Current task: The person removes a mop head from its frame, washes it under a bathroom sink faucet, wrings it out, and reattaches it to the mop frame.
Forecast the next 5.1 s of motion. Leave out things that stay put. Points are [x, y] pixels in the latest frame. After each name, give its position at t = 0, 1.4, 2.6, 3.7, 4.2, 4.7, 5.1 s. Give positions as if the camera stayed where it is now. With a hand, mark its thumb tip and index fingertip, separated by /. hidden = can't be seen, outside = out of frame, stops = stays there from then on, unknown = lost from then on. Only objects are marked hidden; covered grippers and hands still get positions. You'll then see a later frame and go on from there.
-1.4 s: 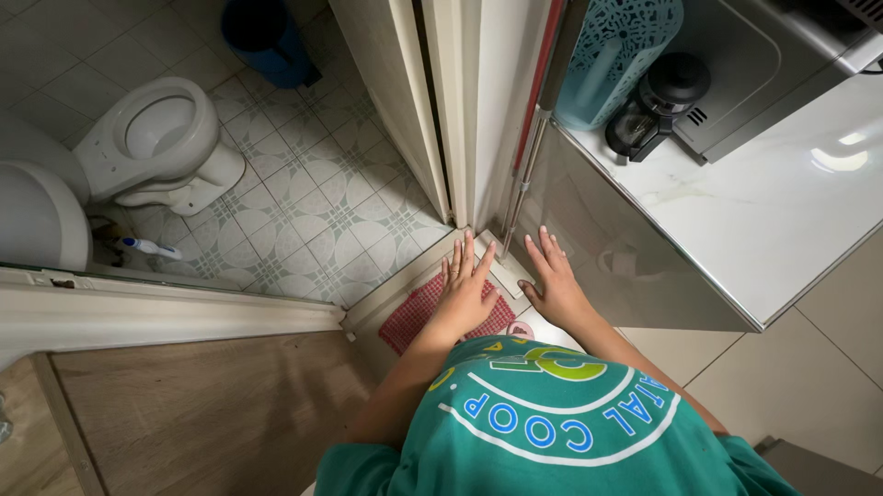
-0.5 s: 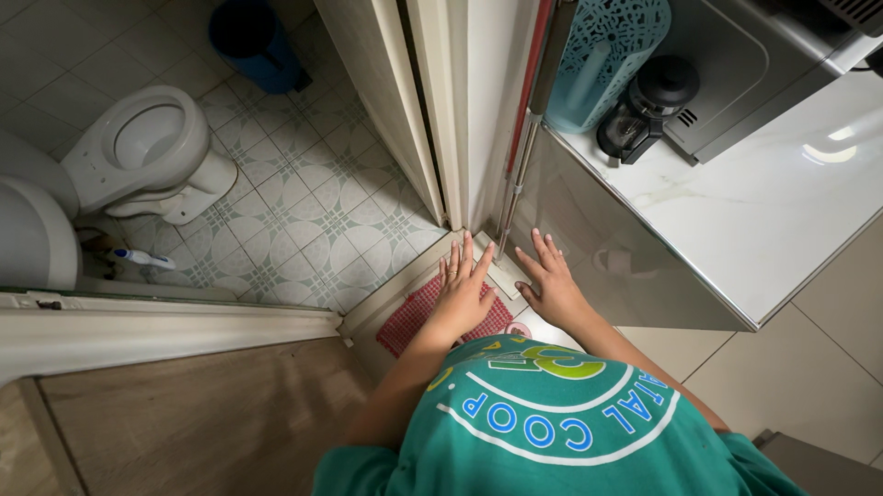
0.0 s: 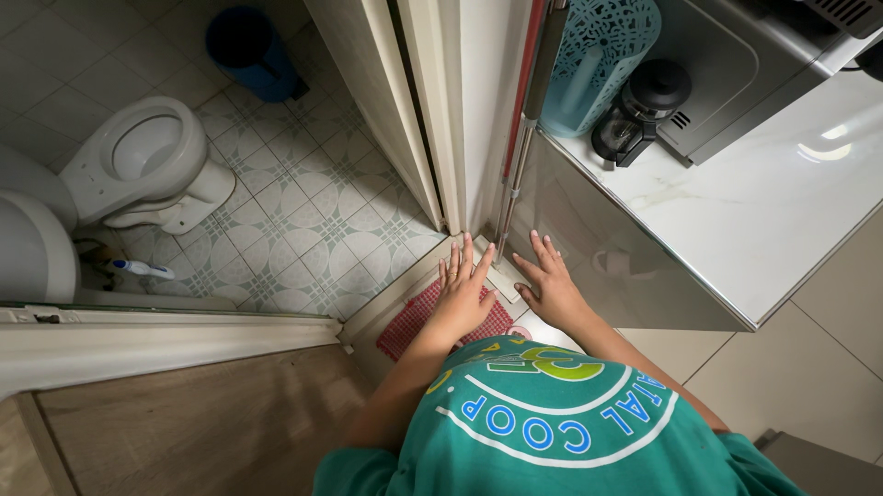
flat mop with metal pole and cream frame: [519, 165] [543, 150] [503, 283] [338, 147] [440, 174] [388, 306] [396, 342]
gray mop pad with white backing: hidden hidden hidden hidden [464, 134] [355, 173] [391, 277]
left hand: [497, 292]/[492, 245] [492, 239]/[487, 192] [427, 241]/[443, 246] [352, 191]/[406, 225] [427, 199]/[459, 203] [334, 241]/[394, 199] [340, 247]/[416, 205]
right hand: [517, 289]/[513, 256] [555, 110]/[571, 82] [773, 367]/[736, 366] [549, 275]/[557, 228] [500, 225]/[498, 180] [395, 311]/[380, 270] [342, 201]/[245, 184]

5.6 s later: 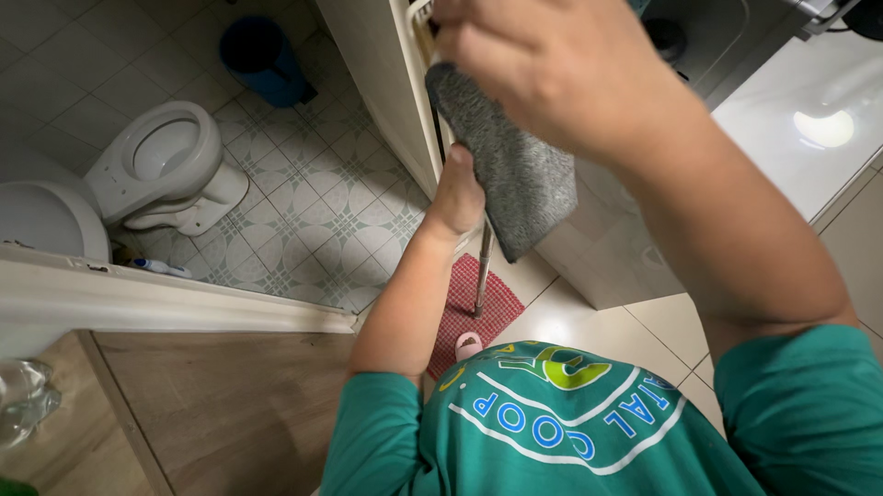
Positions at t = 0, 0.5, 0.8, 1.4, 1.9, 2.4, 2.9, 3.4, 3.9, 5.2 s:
flat mop with metal pole and cream frame: [486, 248] [458, 60] [464, 77] [472, 83] [441, 35] outside outside outside outside outside
gray mop pad with white backing: [513, 165] [540, 153] [525, 165] [539, 206] [547, 255] [540, 170] [634, 96] [645, 96] [639, 96] [679, 59]
left hand: [455, 147]/[517, 124] [435, 144]/[499, 117] [408, 128]/[441, 83] [404, 106]/[430, 55] [396, 64]/[430, 49] outside/[502, 4] outside outside outside outside
right hand: [489, 72]/[474, 54] [557, 146]/[546, 137] [559, 237]/[545, 224] [569, 275]/[564, 259] [584, 271]/[582, 263] [617, 127]/[624, 123] [668, 21]/[664, 12] [649, 11]/[651, 8] [649, 11]/outside outside

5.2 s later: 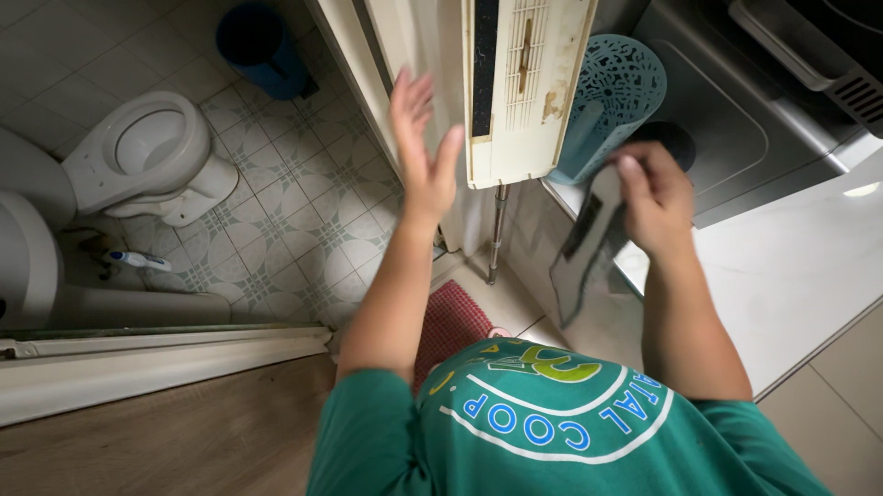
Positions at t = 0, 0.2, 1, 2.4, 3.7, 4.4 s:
gray mop pad with white backing: [586, 244] [547, 264] [276, 382] outside outside outside
left hand: [460, 129]/[404, 75] [470, 240]/[435, 189] [271, 409]/[255, 398] [20, 390]/[8, 405] outside outside/[9, 363]
right hand: [625, 160]/[616, 158] [630, 189]/[581, 200] [270, 327]/[257, 297] outside outside outside

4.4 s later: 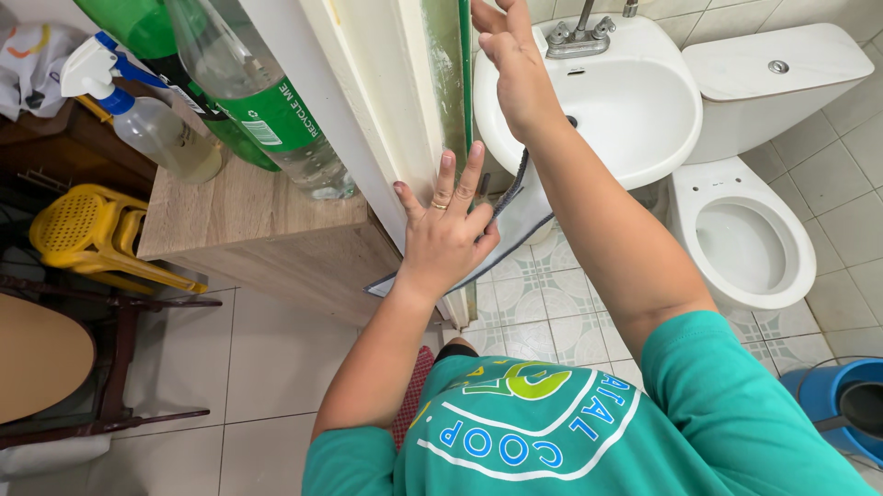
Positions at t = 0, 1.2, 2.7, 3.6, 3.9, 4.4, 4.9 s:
gray mop pad with white backing: [513, 218] [518, 208] [524, 205] stops
right hand: [490, 41]/outside [489, 51]/[469, 17] [495, 30]/outside [497, 14]/[475, 13] [506, 24]/[484, 4] [511, 31]/[479, 10] [508, 35]/[478, 14]

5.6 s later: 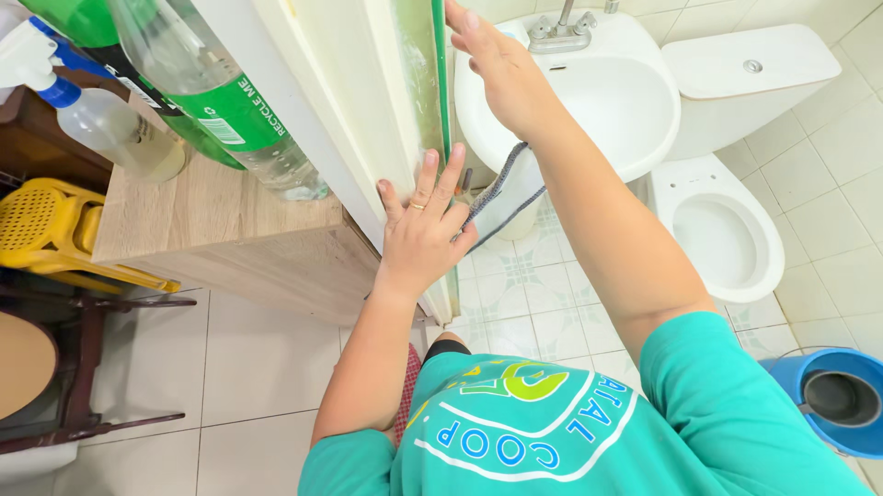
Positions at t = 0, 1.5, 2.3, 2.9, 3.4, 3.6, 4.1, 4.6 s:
gray mop pad with white backing: [502, 196] [551, 161] [576, 122] [527, 141] [541, 123] [549, 120] [530, 123] [524, 134]
metal faucet handle: [585, 23] [585, 23] [585, 23] [585, 23] [537, 15] [545, 1] stops
left hand: [466, 211]/[452, 223] [527, 171]/[521, 164] [526, 111]/[534, 106] [502, 151]/[490, 134] [529, 101]/[521, 108] [544, 103]/[535, 104] [502, 111]/[497, 115] [511, 133]/[529, 137]
right hand: [474, 17]/outside [649, 133]/[650, 100] [580, 162]/[556, 141] [554, 54]/[557, 34] [534, 58]/[523, 49] [536, 53]/[523, 39] [543, 105]/[540, 95] [529, 119]/[535, 124]

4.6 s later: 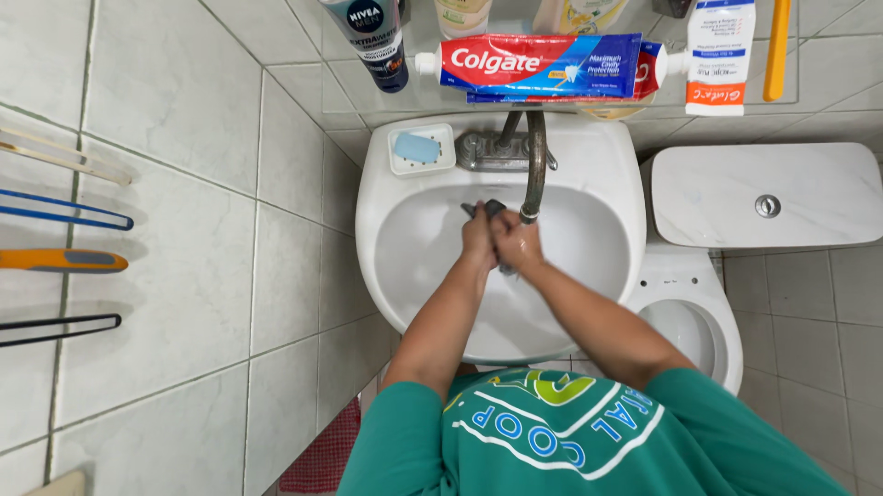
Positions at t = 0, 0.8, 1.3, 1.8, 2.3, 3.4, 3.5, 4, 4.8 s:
gray mop pad with white backing: [494, 220] [481, 240] [479, 235] [492, 251] [480, 237] [490, 252] [496, 251] [487, 254] [488, 234]
left hand: [484, 204]/[504, 214] [475, 219]/[477, 215] [470, 211]/[489, 215] [480, 221]/[491, 226] [498, 229]/[479, 211] [483, 218]/[493, 231] [486, 219]/[494, 232] [475, 214]/[487, 230] [485, 211]/[491, 213]
right hand: [500, 215]/[506, 223] [488, 238]/[499, 214] [461, 234]/[479, 229] [489, 212]/[493, 221] [490, 216]/[503, 214] [499, 221]/[501, 222] [501, 213]/[503, 225] [496, 233]/[495, 222] [501, 219]/[503, 214]

